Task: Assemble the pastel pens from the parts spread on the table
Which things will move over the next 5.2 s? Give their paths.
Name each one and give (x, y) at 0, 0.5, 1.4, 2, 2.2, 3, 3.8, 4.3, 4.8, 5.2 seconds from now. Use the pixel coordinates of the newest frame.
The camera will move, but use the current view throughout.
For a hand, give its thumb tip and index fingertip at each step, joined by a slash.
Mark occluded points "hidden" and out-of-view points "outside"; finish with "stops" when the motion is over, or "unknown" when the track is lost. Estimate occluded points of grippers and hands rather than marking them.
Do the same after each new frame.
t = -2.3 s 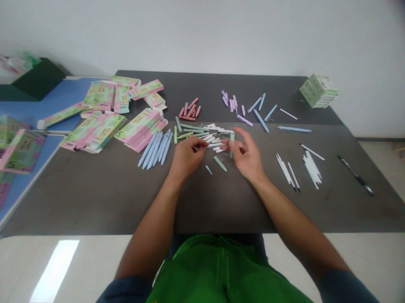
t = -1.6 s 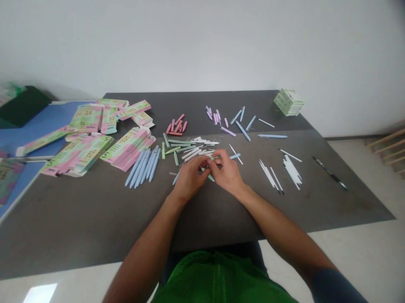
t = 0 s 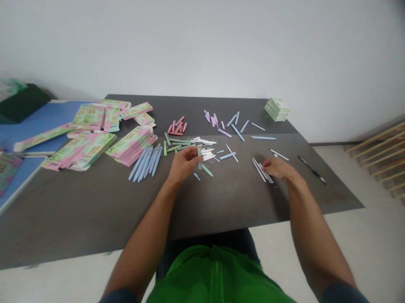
pale green pen upper barrel: (199, 157) (200, 157) (204, 162) (204, 165) (205, 166) (197, 157) (187, 155) (193, 158) (195, 162) (196, 163)
white pen refill: (269, 174) (231, 149) (219, 142) (209, 150) (208, 153) (202, 150) (195, 148) hidden hidden hidden
pale green tapered pen grip: (207, 170) (207, 170) (207, 170) (207, 170) (207, 170) (207, 170) (207, 167) (211, 164) (235, 147) (231, 146)
left hand: (204, 158)/(202, 152) (205, 159)/(204, 153) (207, 165)/(211, 165) (207, 166)/(211, 164) (210, 167)/(213, 165) (205, 153)/(204, 162) (198, 158)/(197, 157) (201, 151)/(203, 160) (201, 153)/(204, 160) (203, 159)/(207, 159)
right hand: (266, 171)/(263, 172) (228, 145)/(228, 141) (212, 146)/(214, 145) (213, 146)/(209, 151) (209, 149)/(211, 156) (204, 152)/(204, 160) (208, 169)/(208, 169) (214, 166)/(213, 167) (238, 151)/(235, 149) (229, 160)/(231, 160)

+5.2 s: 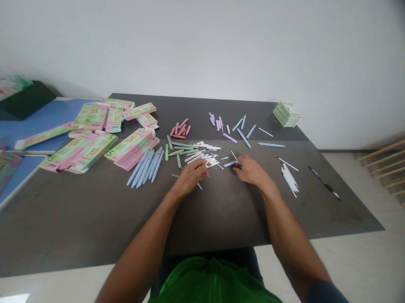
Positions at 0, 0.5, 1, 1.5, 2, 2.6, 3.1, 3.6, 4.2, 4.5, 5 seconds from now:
pale green pen upper barrel: (199, 172) (202, 171) (205, 171) (205, 171) (204, 170) (200, 167) (203, 169) (206, 172) stops
pale green tapered pen grip: (238, 154) (231, 154) (233, 152) (232, 153) (227, 156) (228, 153) (238, 152) (237, 151) (233, 153) (230, 155) (222, 159)
left hand: (207, 168)/(212, 168) (210, 169)/(215, 170) (212, 170)/(216, 171) (212, 170)/(216, 172) (213, 170)/(215, 174) (209, 165)/(212, 165) (212, 167)/(212, 166) (216, 172)/(215, 173) stops
right hand: (235, 168)/(236, 168) (225, 158)/(225, 158) (225, 154)/(225, 153) (224, 154)/(223, 155) (220, 158)/(218, 158) (230, 153)/(229, 153) (233, 154)/(233, 151) (235, 150)/(232, 148) (231, 154)/(228, 150) (228, 156)/(224, 151) (218, 162)/(216, 157)

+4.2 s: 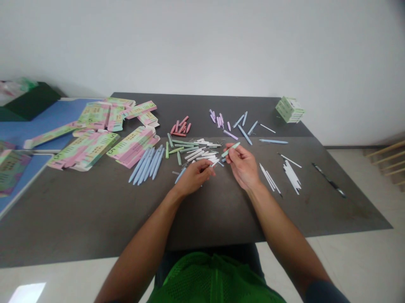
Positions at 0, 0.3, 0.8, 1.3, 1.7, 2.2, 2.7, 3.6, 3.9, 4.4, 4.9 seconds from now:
pale green pen upper barrel: (206, 169) (206, 169) (206, 168) (205, 167) (207, 166) (207, 165) (209, 168) (211, 170) (210, 177) (211, 181) (211, 181)
pale green tapered pen grip: (231, 150) (228, 152) (220, 156) (218, 158) (219, 159) (216, 158) (218, 159) stops
right hand: (229, 150)/(227, 146) (226, 152)/(223, 148) (217, 159)/(214, 154) (213, 160)/(214, 161) (213, 160)/(218, 165) (217, 159)/(215, 160) (218, 159)/(215, 160) (217, 159)/(218, 161) (219, 160)/(216, 157) (219, 159)/(217, 159) (218, 159)/(218, 161)

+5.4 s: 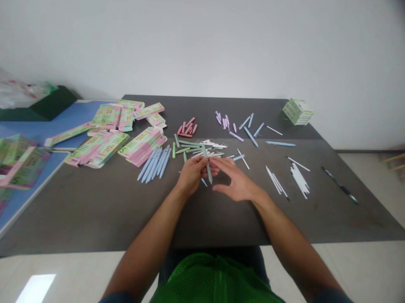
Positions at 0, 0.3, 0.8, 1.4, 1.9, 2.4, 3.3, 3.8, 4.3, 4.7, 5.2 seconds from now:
pale green pen upper barrel: (209, 173) (208, 171) (208, 171) (185, 158) hidden hidden (162, 166) stops
pale green tapered pen grip: (204, 152) (204, 153) (203, 151) hidden hidden hidden (166, 153) stops
left hand: (212, 158)/(213, 161) (212, 158)/(213, 161) (212, 158)/(213, 160) (194, 158)/(192, 158) (163, 163)/(163, 163) (162, 162)/(163, 162) (181, 174)/(185, 174) (201, 168)/(203, 167) (207, 164)/(206, 168) (181, 143)/(183, 145) (175, 142)/(172, 141)
right hand: (213, 185)/(211, 158) (209, 181)/(205, 163) (210, 182)/(205, 162) (212, 179)/(206, 162) (212, 177)/(206, 169) (215, 174)/(208, 171) (218, 172)/(213, 172) (224, 170)/(218, 171) (223, 170)/(217, 172) (229, 166)/(224, 167) (228, 166)/(223, 167)

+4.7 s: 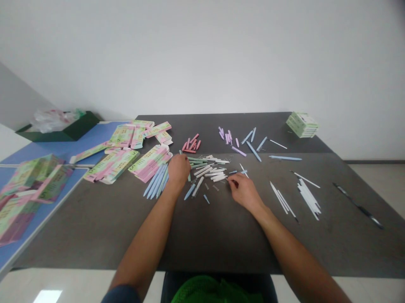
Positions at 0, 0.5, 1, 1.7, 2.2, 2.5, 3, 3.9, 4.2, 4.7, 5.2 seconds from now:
pale green pen upper barrel: (180, 152) (180, 152) hidden hidden (196, 158) (222, 172) (229, 191) (227, 197) stops
pale green tapered pen grip: hidden hidden hidden hidden hidden hidden hidden hidden (195, 155) (199, 160) (224, 189)
left hand: (186, 160)/(187, 161) (180, 158)/(178, 157) (183, 155)/(181, 152) (184, 155)/(181, 152) (199, 162)/(200, 157) (220, 175)/(224, 170) (224, 194)/(228, 189) (193, 158)/(197, 154) (194, 157)/(197, 157) (202, 163)/(203, 163) (218, 190)/(219, 189)
right hand: (232, 182)/(227, 183) (231, 183)/(226, 183) (231, 182)/(226, 183) (229, 182)/(225, 183) (229, 180)/(225, 180) (230, 181)/(228, 173) (235, 192)/(233, 193) (233, 192)/(234, 193) (233, 190)/(233, 191) (235, 188)/(233, 189) (242, 181)/(239, 181)

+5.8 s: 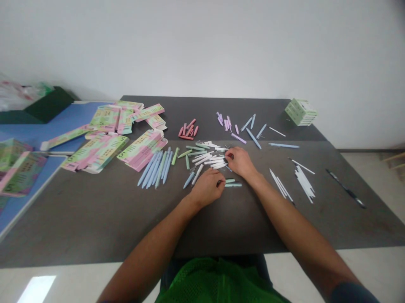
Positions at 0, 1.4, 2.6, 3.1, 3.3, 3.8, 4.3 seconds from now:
small pale green pen clicker: (226, 154) (220, 169) stops
left hand: (223, 183)/(226, 186) (218, 170)/(220, 169) (184, 160)/(190, 154) (188, 161)/(193, 162) (193, 166)/(194, 169) (194, 169)/(195, 172) (206, 165)/(207, 165)
right hand: (228, 157)/(225, 158) (224, 170)/(223, 169) stops

